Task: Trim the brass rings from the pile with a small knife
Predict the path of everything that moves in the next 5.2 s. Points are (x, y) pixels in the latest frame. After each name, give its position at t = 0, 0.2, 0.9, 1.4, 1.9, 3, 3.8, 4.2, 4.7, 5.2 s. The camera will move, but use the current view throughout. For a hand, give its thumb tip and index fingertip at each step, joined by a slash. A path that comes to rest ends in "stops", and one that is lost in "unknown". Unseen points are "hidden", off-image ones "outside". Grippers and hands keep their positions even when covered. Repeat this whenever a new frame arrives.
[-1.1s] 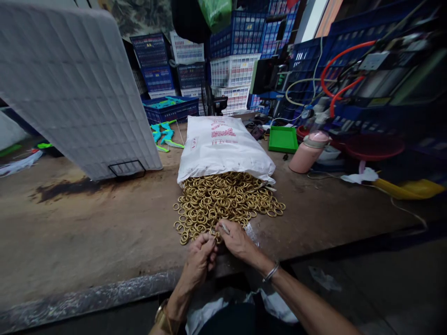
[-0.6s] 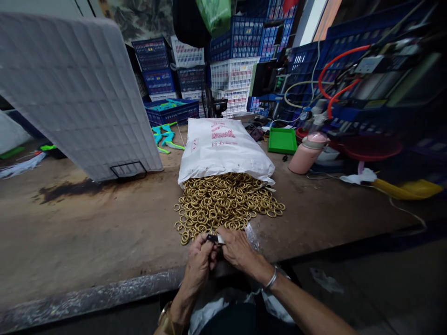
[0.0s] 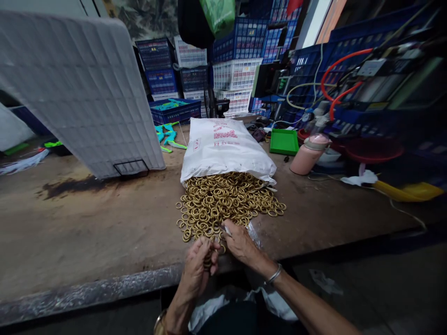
small knife with white-wrapped handle: (227, 230) (229, 237) (222, 243) (226, 245) (230, 245) (229, 237) (223, 235) (228, 247) (233, 248) (233, 245)
handful of brass rings: (207, 262) (202, 260) (207, 273) (210, 277) (214, 280) (217, 312) hidden hidden hidden hidden
left hand: (211, 239)/(213, 244) (205, 241)/(207, 242) (210, 250)/(211, 249) (219, 255)/(220, 259) (218, 254)/(219, 263) (226, 286)/(225, 291) unknown
right hand: (228, 234)/(222, 233) (227, 240)/(224, 238) (224, 247)/(219, 244) (217, 247)/(218, 255) (220, 245)/(220, 255) (234, 243)/(229, 237) (231, 239)/(226, 234) (234, 250)/(224, 244) (224, 246)/(226, 257) (225, 245)/(224, 255)

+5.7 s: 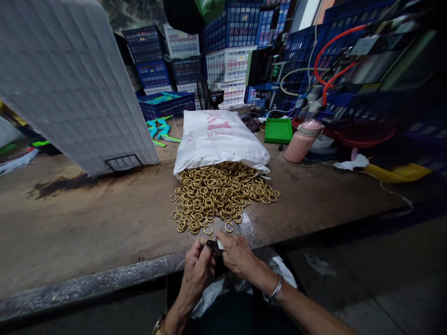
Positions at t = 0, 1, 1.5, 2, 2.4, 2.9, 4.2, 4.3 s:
small knife with white-wrapped handle: (218, 245) (208, 228) (217, 224) (215, 231) (213, 237) (233, 222) (222, 223) (221, 223)
brass ring: (208, 230) (207, 236) (207, 240) (204, 238) (203, 237) (203, 241) hidden hidden
brass ring: (229, 227) (229, 227) (229, 227) (229, 227) (229, 227) (229, 227) (211, 232) (210, 233)
left hand: (213, 242)/(212, 249) (192, 241)/(194, 246) (204, 242)/(209, 239) (204, 239)/(207, 251) (204, 237)/(205, 244) (201, 242)/(204, 251) (212, 234)/(215, 231) (211, 234)/(214, 232)
right hand: (228, 251)/(218, 245) (215, 232)/(210, 227) (208, 233)/(210, 238) (207, 232)/(211, 241) (215, 240)/(212, 243) (238, 228)/(232, 226) (211, 235)/(212, 234) (211, 236)/(210, 235)

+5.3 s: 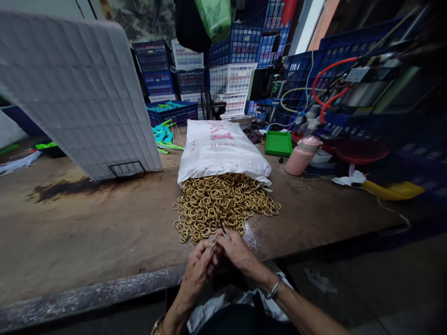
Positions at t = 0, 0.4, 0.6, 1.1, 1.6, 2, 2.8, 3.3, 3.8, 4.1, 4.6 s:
small knife with white-wrapped handle: (226, 234) (218, 246) (218, 246) (217, 217) (211, 210) (223, 214) (223, 223) (215, 236) (226, 223) (221, 215) (224, 214)
handful of brass rings: hidden hidden hidden (202, 271) (195, 264) (201, 240) hidden hidden (206, 268) (205, 266) (203, 260)
brass ring: (214, 245) (211, 243) (210, 243) (208, 254) hidden hidden hidden hidden hidden hidden hidden
brass ring: hidden hidden hidden hidden hidden hidden (212, 233) (208, 232) (213, 244) (210, 248) hidden
left hand: (215, 245)/(216, 257) (212, 243)/(213, 252) (213, 245)/(213, 256) (206, 246)/(211, 255) (198, 244)/(200, 250) (212, 235)/(212, 229) (212, 231)/(212, 238) (208, 233)/(208, 238) (211, 241)/(211, 250) (209, 242)/(213, 253) (206, 241)/(207, 245)
right hand: (218, 236)/(217, 244) (224, 252)/(216, 250) (225, 253)/(216, 246) (223, 222)/(216, 216) (216, 213)/(213, 213) (217, 217)/(215, 219) (212, 224)/(214, 232) (223, 241)/(215, 240) (232, 230)/(224, 228) (228, 219)/(222, 216) (225, 217)/(222, 218)

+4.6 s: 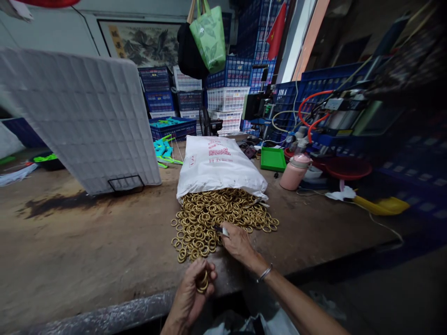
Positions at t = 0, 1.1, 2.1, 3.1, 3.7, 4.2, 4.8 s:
small knife with white-wrapped handle: (223, 230) (216, 254) (222, 248) (215, 259) (196, 238) (201, 234) (212, 245)
handful of brass rings: (203, 281) hidden hidden hidden (193, 296) (191, 293) (189, 274)
left hand: (205, 260)/(206, 264) (208, 254)/(207, 257) (207, 256)/(209, 263) (208, 259)/(207, 270) (197, 269)/(201, 277) (193, 266)/(198, 273) (201, 262)/(203, 256)
right hand: (224, 233)/(221, 235) (218, 259)/(214, 261) (214, 247)/(213, 257) (219, 265)/(212, 268) (205, 242)/(199, 233) (207, 235)/(200, 232) (204, 259)/(205, 263)

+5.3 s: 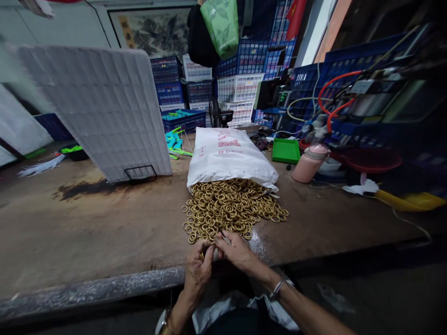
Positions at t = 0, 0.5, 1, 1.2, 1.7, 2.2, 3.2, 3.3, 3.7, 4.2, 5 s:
small knife with white-wrapped handle: (225, 238) (226, 235) (229, 235) (222, 246) (221, 246) (220, 220) (221, 219) (220, 223) (225, 221) (224, 225) (223, 230)
handful of brass rings: (203, 255) hidden hidden hidden hidden (209, 264) hidden hidden hidden hidden (208, 256)
left hand: (213, 246)/(215, 250) (217, 242)/(217, 251) (215, 241)/(214, 249) (214, 241)/(213, 248) (214, 243)/(212, 252) (211, 244)/(214, 251) (209, 225)/(209, 224) (212, 224)/(211, 223) (214, 228)/(215, 235) (212, 231)/(213, 235) (212, 233)/(211, 239)
right hand: (216, 238)/(219, 249) (218, 236)/(222, 245) (221, 236)/(219, 243) (229, 251)/(220, 248) (231, 254)/(220, 248) (228, 225)/(222, 219) (223, 222)/(218, 221) (221, 225)/(217, 226) (215, 223)/(218, 232) (214, 224)/(217, 232) (221, 232)/(219, 237)

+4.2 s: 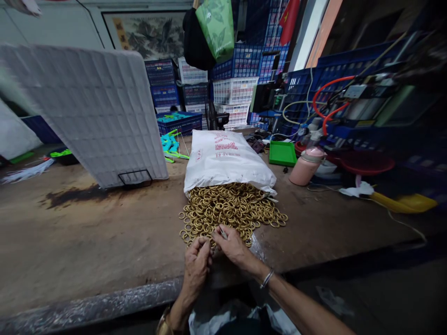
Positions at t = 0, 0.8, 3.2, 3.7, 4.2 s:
right hand: (212, 232)/(216, 240) (220, 240)/(218, 246) (221, 238)/(225, 245) (217, 236)/(221, 247) (216, 238)/(218, 246)

